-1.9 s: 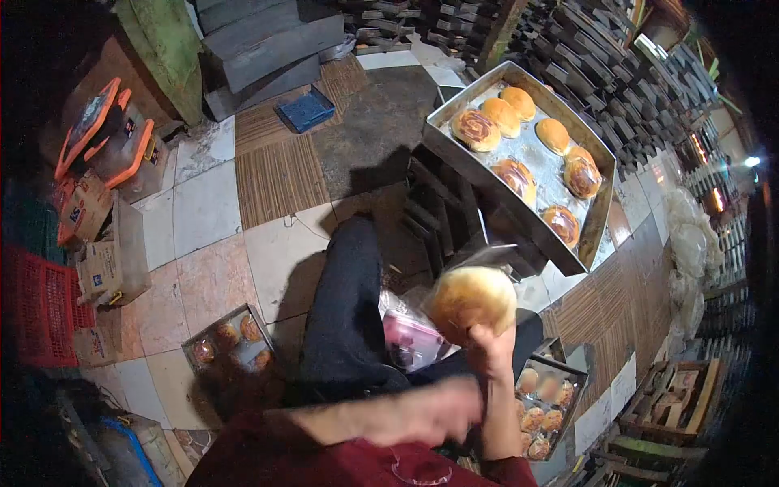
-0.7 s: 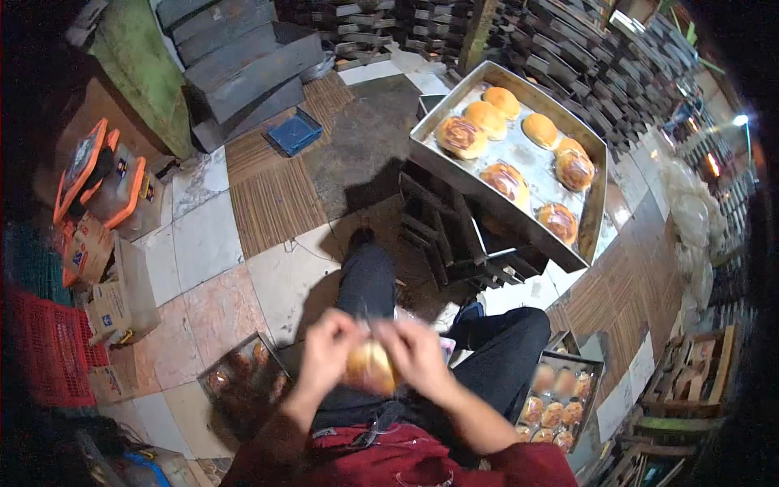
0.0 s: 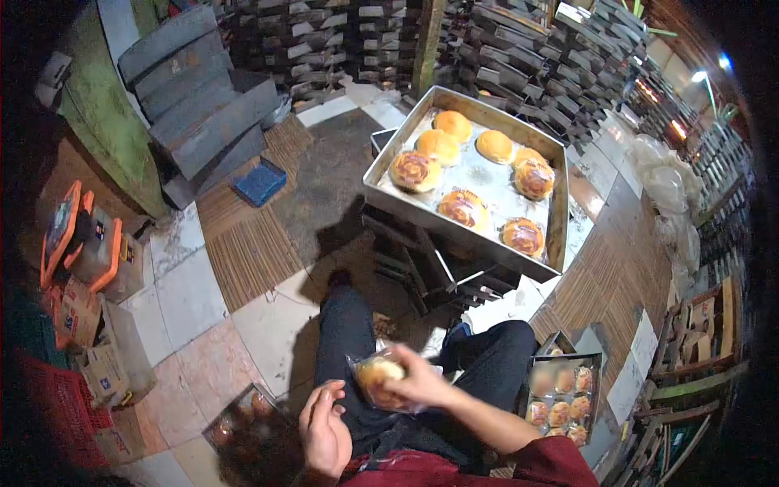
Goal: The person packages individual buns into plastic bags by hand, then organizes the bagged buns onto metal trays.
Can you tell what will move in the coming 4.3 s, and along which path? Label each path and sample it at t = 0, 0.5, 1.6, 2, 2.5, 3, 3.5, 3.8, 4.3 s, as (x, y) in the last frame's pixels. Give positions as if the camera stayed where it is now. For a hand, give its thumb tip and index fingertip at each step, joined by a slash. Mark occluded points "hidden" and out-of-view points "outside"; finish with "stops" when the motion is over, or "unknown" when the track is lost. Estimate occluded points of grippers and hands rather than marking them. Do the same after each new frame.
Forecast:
bun in printed plastic bag: (381, 377) (479, 171) (479, 171) (479, 171) (476, 172) (479, 165) (487, 173) stops
round golden bun: (438, 147) (438, 147) (438, 147) (438, 147) (438, 147) (438, 147) (438, 147) (424, 142) (429, 275)
clear printed plastic bag: hidden hidden (400, 387) (386, 369) (313, 267) (326, 262) (326, 259) (337, 256) (380, 310)
left hand: (323, 393)/(334, 384) (316, 389)/(324, 383) (364, 391)/(403, 405) (338, 369)/(357, 365) (316, 298)/(329, 299) (326, 296)/(345, 298) (325, 294)/(345, 298) (332, 295)/(346, 294) (357, 316)/(377, 312)
right hand: (380, 384)/(381, 353) (462, 326)/(460, 328) (415, 378)/(413, 371) (456, 397)/(447, 396) (469, 154)/(492, 131) (471, 173)/(496, 139) (439, 125)/(456, 137) (421, 124)/(435, 132) (450, 252)/(451, 245)

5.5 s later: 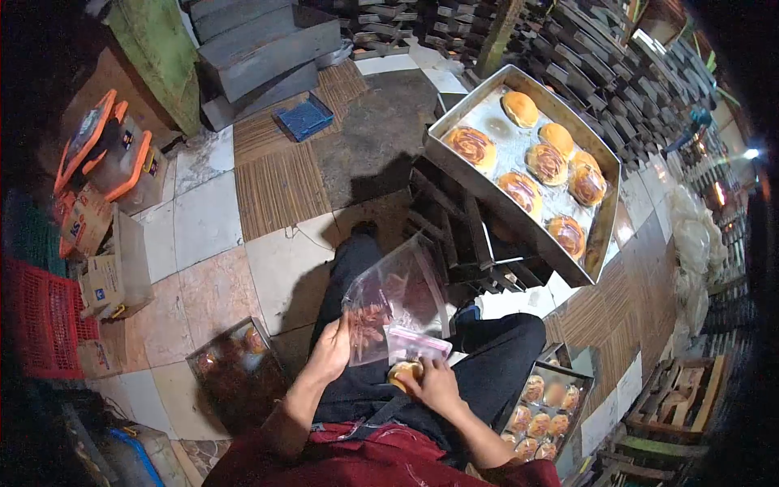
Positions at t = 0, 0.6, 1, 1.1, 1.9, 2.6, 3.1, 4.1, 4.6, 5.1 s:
round golden bun: (405, 375) (494, 335) (475, 328) (478, 330) (411, 311) (366, 272) (376, 369) (376, 321) (410, 327) (505, 120)
clear printed plastic bag: (394, 302) (414, 327) (436, 287) (441, 282) (410, 311) (373, 285) (375, 361) (376, 320) (409, 327) (505, 120)
left hand: (347, 309)/(371, 307) (370, 313)/(387, 307) (369, 304)/(339, 272) (364, 304)/(329, 271) (366, 292)/(418, 297) (312, 263)/(353, 246) outside (339, 319)/(338, 326) (323, 351)/(348, 356) (335, 353)/(346, 348)
right hand: (401, 376)/(423, 358) (526, 340)/(516, 312) (478, 353)/(500, 317) (492, 360)/(514, 320) (406, 365)/(406, 349) (398, 465)/(405, 457) (383, 366)/(390, 343) (420, 320)/(418, 340) (405, 343)/(431, 305) (409, 336)/(413, 319)

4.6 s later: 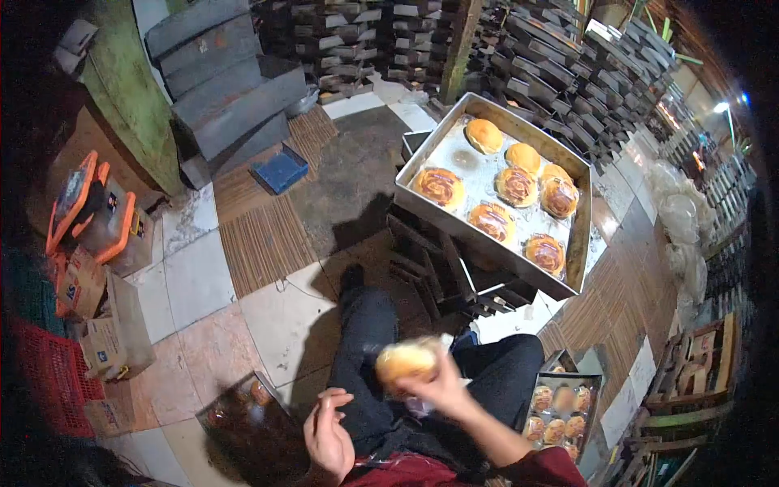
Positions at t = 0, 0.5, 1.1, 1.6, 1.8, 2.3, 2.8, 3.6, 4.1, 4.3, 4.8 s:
round golden bun: (407, 364) (469, 153) stops
round golden bun: (554, 175) (554, 175) (554, 175) (554, 175) (554, 175) (554, 175) (554, 175) (549, 174) (540, 230) (463, 340) (499, 360)
clear printed plastic bag: (407, 364) (469, 153) stops
clear printed plastic bag: hidden hidden hidden (410, 396) (395, 400) (401, 291) (364, 270) (408, 297) (419, 302) (425, 347) (489, 341)
left hand: (325, 400)/(348, 402) (338, 400)/(347, 394) (379, 402)/(388, 402) (391, 404)/(412, 418) (357, 375)/(402, 379) (377, 298)/(384, 319) (372, 295)/(392, 314) (367, 317)/(388, 321) (380, 312)/(394, 323) (422, 346)/(415, 338) (452, 443)/(461, 418)
right hand: (401, 382)/(421, 344) (404, 375)/(406, 359) (412, 418)/(398, 404) (415, 399)/(419, 394) (426, 426)/(419, 417) (541, 205)/(541, 188) (551, 155)/(562, 164) (551, 158)/(552, 169) (558, 205)/(544, 206) (466, 350)/(469, 326) (452, 467)/(478, 389)

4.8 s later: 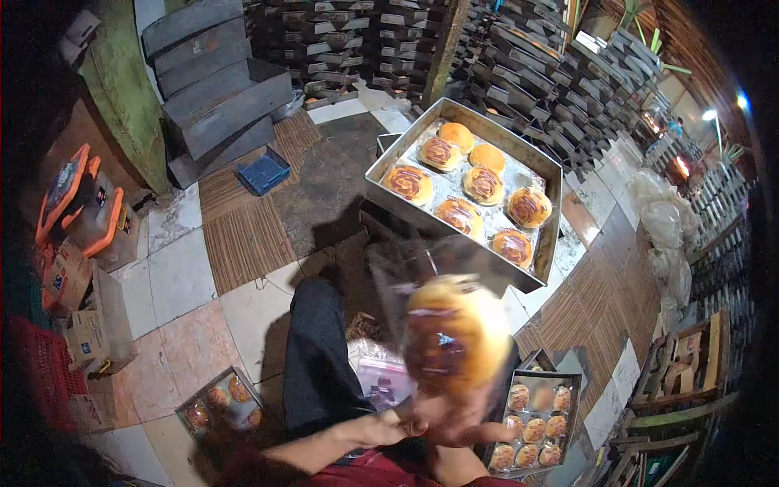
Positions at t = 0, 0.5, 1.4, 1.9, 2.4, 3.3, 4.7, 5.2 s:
round golden bun: (455, 335) (366, 337) (315, 296) (338, 403) (345, 380) (349, 363) (528, 176) (528, 176)
clear printed plastic bag: (441, 310) (371, 339) (327, 305) (340, 392) (351, 380) (350, 364) (528, 176) (528, 176)
clear printed plastic bag: hidden hidden hidden hidden hidden hidden (382, 379) (366, 349)
left hand: (418, 428)/(427, 403) (315, 321)/(363, 323) (263, 295)/(297, 278) (298, 395)/(291, 379) (322, 398)/(315, 394) (282, 380)/(298, 376) (329, 375)/(367, 391) (328, 345)/(334, 350)
right hand: (408, 440)/(432, 359) (369, 374)/(364, 361) (388, 480)/(376, 455) (349, 388)/(353, 380) (369, 387)/(372, 388) (337, 375)/(354, 334) (393, 369)/(392, 362) (432, 358)/(419, 348)

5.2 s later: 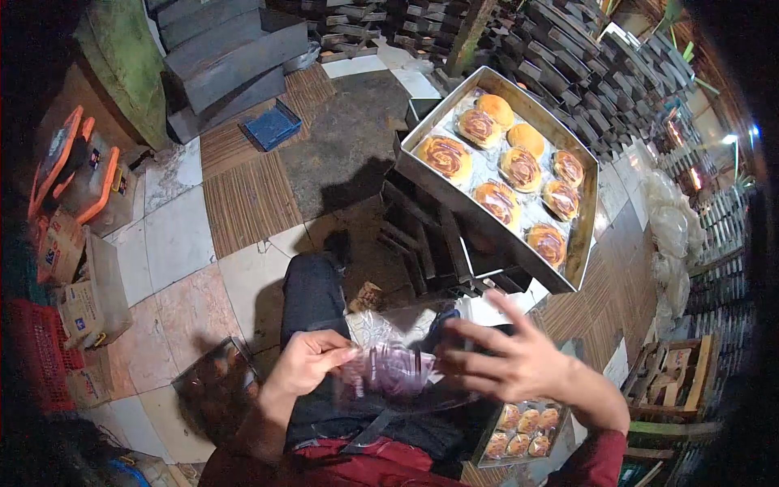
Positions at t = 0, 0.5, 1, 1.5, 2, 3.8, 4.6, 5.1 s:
round golden bun: (526, 139) (530, 143) (567, 143) (482, 328) (554, 392) (344, 391) (345, 349) (360, 347)
clear printed plastic bag: (399, 363) (333, 271) (387, 293) (454, 287) (545, 359) (348, 377) (346, 340) (360, 346)
left hand: (352, 352)/(359, 356) (313, 263)/(332, 277) (325, 273)/(347, 285) (322, 300)/(299, 275) (439, 418)/(457, 378) (290, 396)/(298, 390) (308, 338)/(305, 347) (307, 392)/(321, 387)
right hand: (474, 379)/(462, 368) (544, 125)/(550, 143) (581, 131)/(562, 126) (502, 347)/(511, 322) (422, 465)/(481, 396) (373, 368)/(365, 357) (393, 337)/(394, 343) (366, 380)/(380, 340)

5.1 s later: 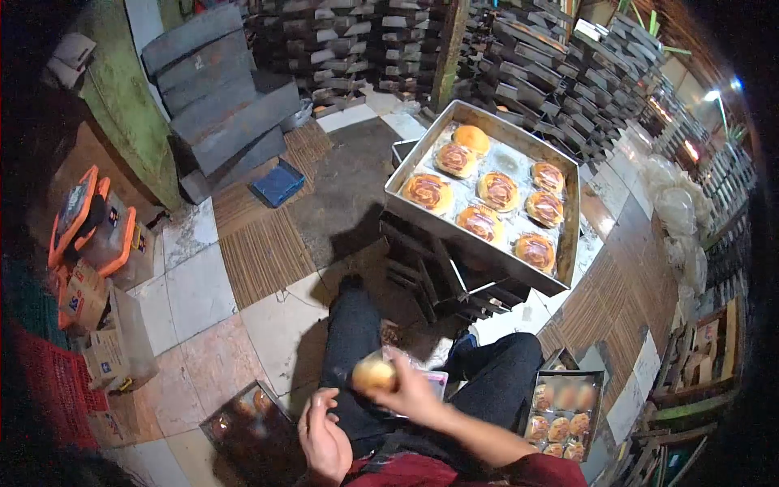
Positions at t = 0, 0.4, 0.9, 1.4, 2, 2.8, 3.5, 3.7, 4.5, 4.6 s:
round golden bun: (376, 374) (511, 158) stops
round golden bun: (471, 140) (471, 140) (471, 140) (471, 140) (471, 140) (471, 140) (491, 142) (464, 271) (476, 370) (479, 370)
clear printed plastic bag: (376, 374) (511, 158) stops
clear printed plastic bag: hidden hidden hidden (373, 398) (322, 250) (338, 246) (392, 272) (405, 313) (419, 386) (427, 383)
left hand: (321, 401)/(333, 398) (335, 396)/(343, 385) (372, 396)/(382, 392) (329, 365)/(385, 372) (326, 279)/(344, 299) (338, 268)/(356, 284) (365, 283)/(369, 292) (403, 316)/(398, 314) (377, 400)/(365, 341) (384, 402)/(377, 348)
right hand: (375, 391)/(383, 355) (492, 301)/(492, 285) (416, 406)/(406, 390) (414, 424)/(404, 418) (512, 156)/(516, 148) (499, 129)/(502, 118) (500, 121)/(482, 128) (480, 250)/(474, 248) (493, 403)/(493, 346) (488, 407)/(496, 348)

